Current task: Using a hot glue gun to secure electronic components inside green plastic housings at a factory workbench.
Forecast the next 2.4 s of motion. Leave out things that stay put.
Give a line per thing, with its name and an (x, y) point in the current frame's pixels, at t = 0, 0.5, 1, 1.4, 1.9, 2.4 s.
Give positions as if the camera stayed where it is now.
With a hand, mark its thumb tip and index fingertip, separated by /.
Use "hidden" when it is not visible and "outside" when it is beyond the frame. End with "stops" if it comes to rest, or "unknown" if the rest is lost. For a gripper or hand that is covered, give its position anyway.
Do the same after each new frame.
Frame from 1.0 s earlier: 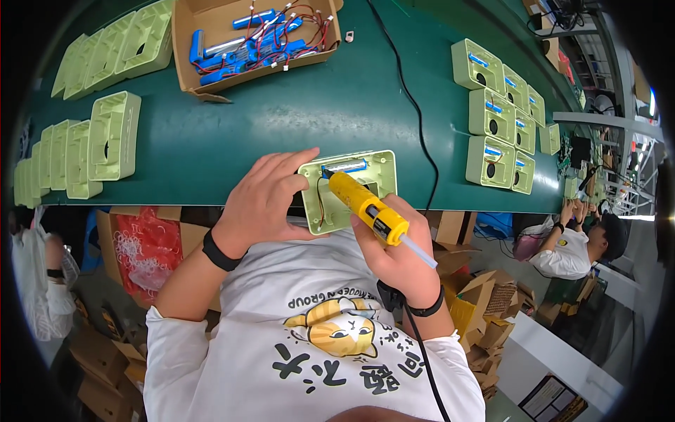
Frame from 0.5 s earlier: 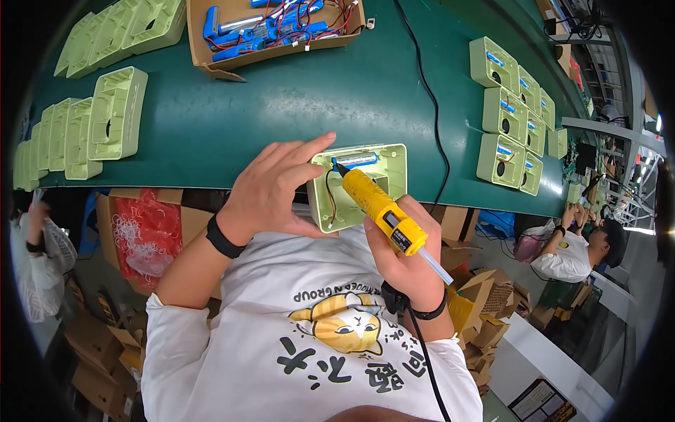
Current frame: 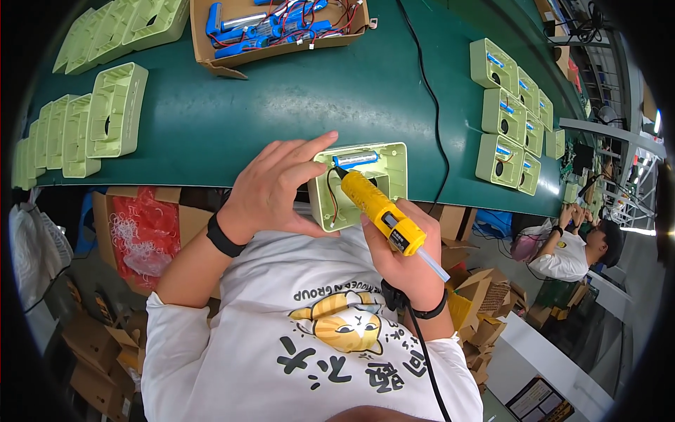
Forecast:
yellow hot glue gun: (381, 211) (383, 211) (394, 207) (407, 216) (417, 221) (405, 217)
green plastic housing with blue battery: (358, 186) (358, 186) (359, 185) (368, 190) (377, 194) (371, 189)
left hand: (332, 230)/(325, 166) (335, 227)/(325, 166) (335, 224)/(327, 164) (339, 228)/(351, 160) (342, 234)/(380, 161) (337, 227)/(364, 150)
right hand: (366, 224)/(371, 218) (368, 225)/(373, 218) (376, 221)/(381, 214) (387, 229)/(392, 222) (394, 232)/(397, 222) (389, 231)/(393, 219)

